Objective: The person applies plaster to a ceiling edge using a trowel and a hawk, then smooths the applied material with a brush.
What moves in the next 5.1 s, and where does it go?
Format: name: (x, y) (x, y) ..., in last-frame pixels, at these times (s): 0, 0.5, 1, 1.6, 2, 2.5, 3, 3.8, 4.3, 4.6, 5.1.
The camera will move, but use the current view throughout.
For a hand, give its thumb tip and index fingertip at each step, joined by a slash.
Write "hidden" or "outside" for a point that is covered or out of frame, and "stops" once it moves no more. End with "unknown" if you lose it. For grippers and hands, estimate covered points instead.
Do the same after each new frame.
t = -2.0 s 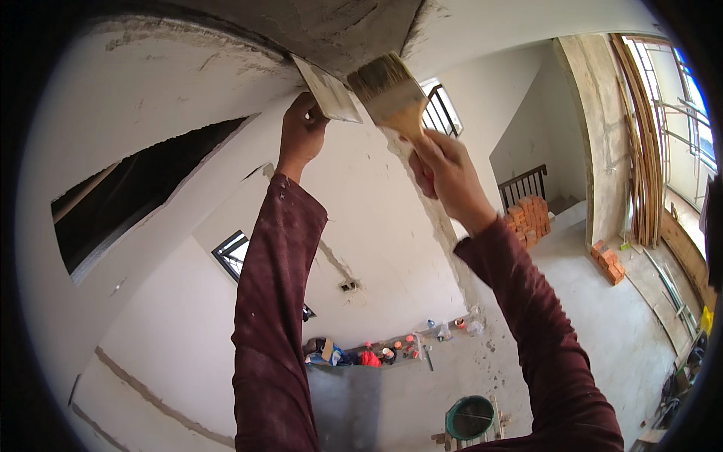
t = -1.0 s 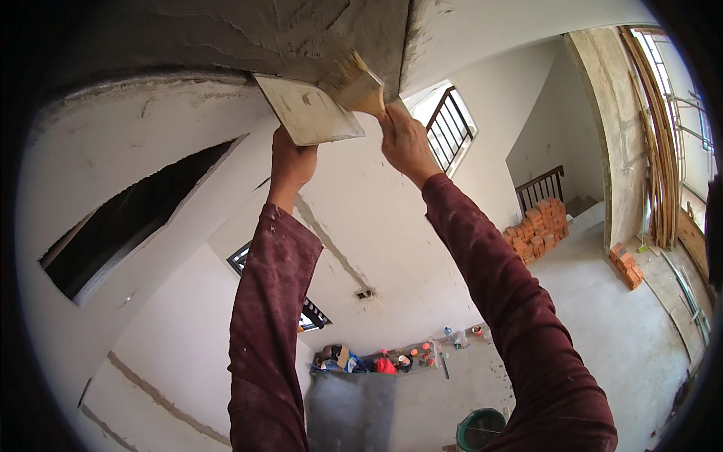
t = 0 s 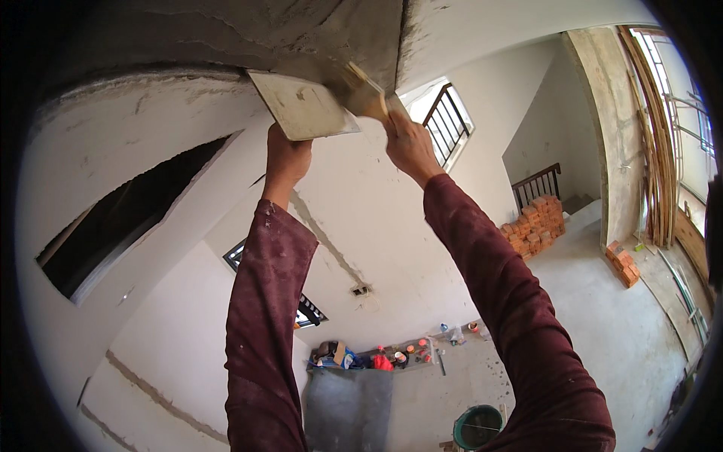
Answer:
flat rectangular plastering hawk: (303, 107) (309, 102) (313, 102) (302, 104) (301, 101) (302, 105) (302, 100) (297, 108) (300, 108) (312, 103) (317, 102)
wide wooden-handled brush: (367, 96) (357, 85) (358, 87) (348, 93) (349, 79) (373, 103) (363, 90) (361, 97) (383, 120) (356, 85) (362, 80)
right hand: (387, 122)/(393, 125) (363, 100)/(365, 113) (360, 95)/(357, 107) (370, 102)/(360, 114) (377, 108)/(380, 113) (395, 125)/(398, 126) (382, 113)/(387, 112) (386, 126)/(392, 127) (394, 140)/(397, 152) (369, 96)/(370, 110) (384, 91)/(378, 103)

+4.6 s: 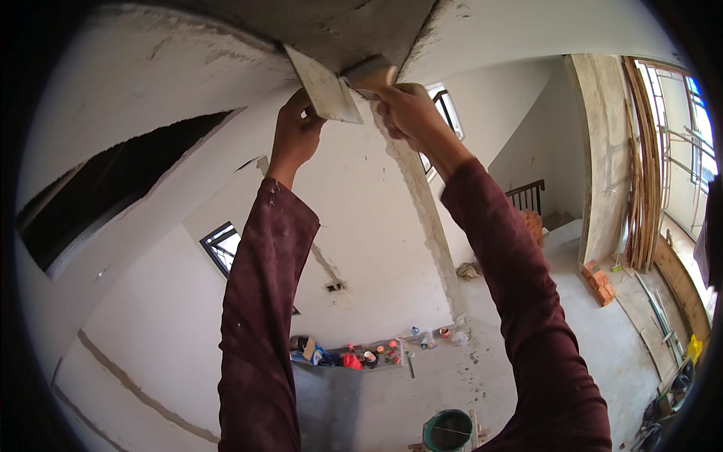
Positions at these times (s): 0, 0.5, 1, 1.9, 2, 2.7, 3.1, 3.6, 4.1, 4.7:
wide wooden-handled brush: (373, 76) (378, 72) (366, 76) (381, 92) (383, 87) (378, 83) (424, 76) (379, 101) (372, 79) (367, 80)
right hand: (383, 89)/(383, 104) (399, 86)/(391, 97) (387, 83)/(374, 95) (410, 122)/(410, 131) (408, 119)/(408, 127) (392, 102)/(390, 117) (441, 126)/(420, 139) (396, 116)/(400, 122) (394, 93)/(389, 110) (398, 99)/(386, 107)

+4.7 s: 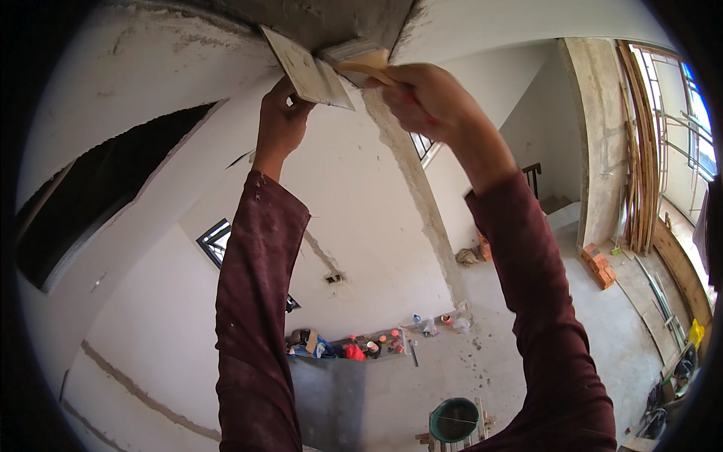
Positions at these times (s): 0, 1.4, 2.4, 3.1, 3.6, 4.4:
flat rectangular plastering hawk: (306, 71) (309, 73) (312, 71) (317, 64) (310, 73) (323, 76)
wide wooden-handled brush: (358, 61) (378, 41) (372, 68) (374, 41) (378, 88) (389, 18)
right hand: (391, 79)/(379, 88) (413, 92)/(408, 90) (391, 86)/(394, 93) (410, 91)/(406, 90) (391, 102)/(394, 114) (465, 106)/(444, 112)

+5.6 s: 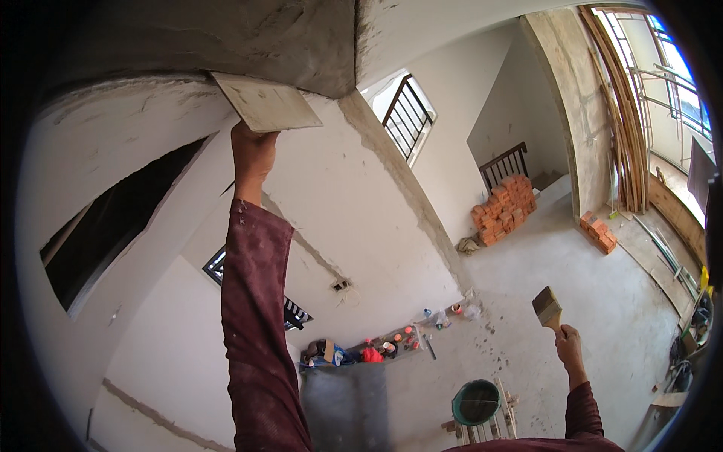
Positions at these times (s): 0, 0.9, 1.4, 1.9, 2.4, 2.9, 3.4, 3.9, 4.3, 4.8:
flat rectangular plastering hawk: (265, 104) (319, 426) outside outside outside outside (472, 439) (456, 437) (450, 426) outside
wide wooden-handled brush: (549, 311) (424, 413) (451, 444) (496, 401) (494, 407) (487, 404) (466, 427) (479, 408) (465, 415) (476, 408)
left hand: (281, 119)/(275, 110) (313, 437)/(315, 424) outside outside outside outside (467, 447)/(471, 447) (454, 440)/(457, 438) (461, 431)/(462, 425) outside
right hand: (559, 332)/(557, 340) (446, 434)/(445, 433) outside (495, 407)/(500, 403) (491, 409)/(500, 406) (494, 412)/(498, 407) (481, 427)/(480, 423) (489, 411)/(492, 411) (481, 419)/(483, 415) (492, 416)/(492, 411)

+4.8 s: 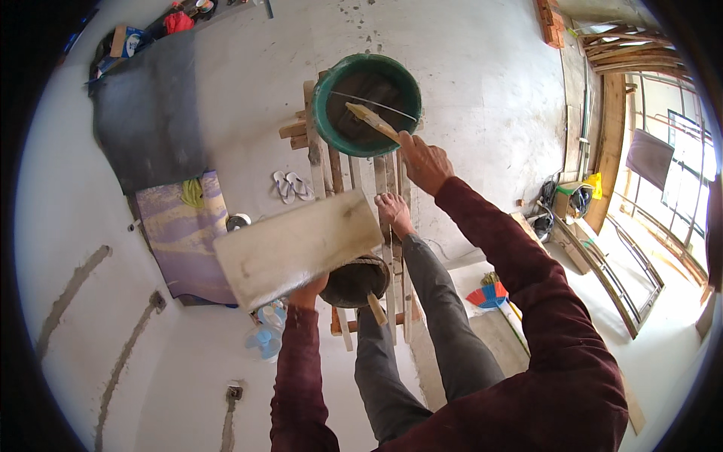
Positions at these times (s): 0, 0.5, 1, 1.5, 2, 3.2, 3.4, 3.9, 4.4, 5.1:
flat rectangular plastering hawk: (299, 249) (317, 317) (336, 341) (355, 339) (353, 338) (358, 339) (350, 338) (338, 404) hidden hidden
wide wooden-handled brush: (374, 121) (389, 121) (387, 125) (385, 123) (376, 132) (380, 137) (396, 127) (470, 175) (683, 198) (700, 192)
left hand: (325, 260)/(320, 241) (326, 330)/(320, 317) (320, 351)/(331, 341) (336, 351)/(347, 341) (335, 350)/(346, 341) (338, 354)/(351, 344) (329, 356)/(341, 342) (337, 421)/(329, 397) unknown
right hand: (409, 152)/(409, 141) (405, 144)/(411, 145) (389, 144)/(395, 148) (410, 159)/(415, 152) (407, 162)/(414, 155) (408, 165)/(417, 159) (413, 156)/(421, 153) (483, 225)/(486, 213) (655, 250)/(637, 245) (673, 244)/(652, 238)

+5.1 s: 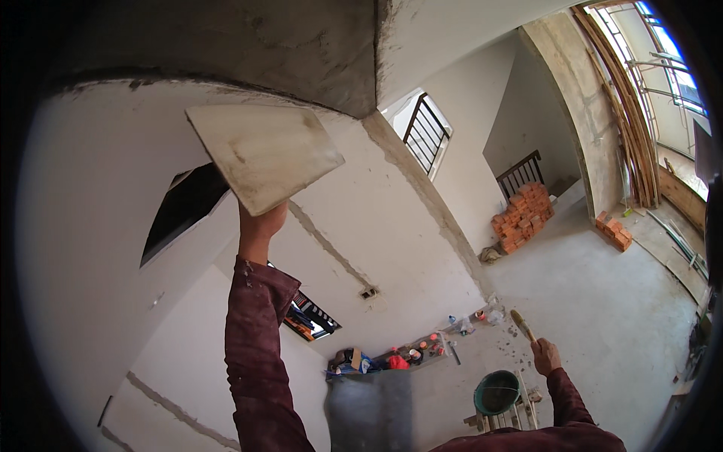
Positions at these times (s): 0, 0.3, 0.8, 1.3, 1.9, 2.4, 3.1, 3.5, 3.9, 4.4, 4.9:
flat rectangular plastering hawk: (265, 153) (264, 152) (268, 141) (270, 121) (272, 122) (266, 123) (260, 128) (258, 130) (263, 124) stops
wide wooden-handled brush: (523, 327) (534, 329) (536, 328) (496, 262) (311, 83) (324, 100) (314, 86) (312, 95) (343, 93) (352, 99) (340, 102)
left hand: (280, 183)/(278, 163) (282, 180)/(283, 161) (285, 164)/(284, 148) (294, 143)/(290, 136) (292, 146)/(290, 134) (291, 145)/(289, 137) (291, 147)/(287, 140) (290, 149)/(286, 142) (294, 149)/(289, 141) stops
right hand: (535, 343)/(538, 350) (545, 346)/(549, 353) (546, 343)/(550, 350) (514, 287)/(513, 294) (348, 120)/(353, 125) (361, 133)/(365, 132) (347, 118)/(355, 117) (354, 124)/(361, 120) (373, 123)/(379, 120) (374, 129)/(382, 128) (367, 129)/(375, 127)

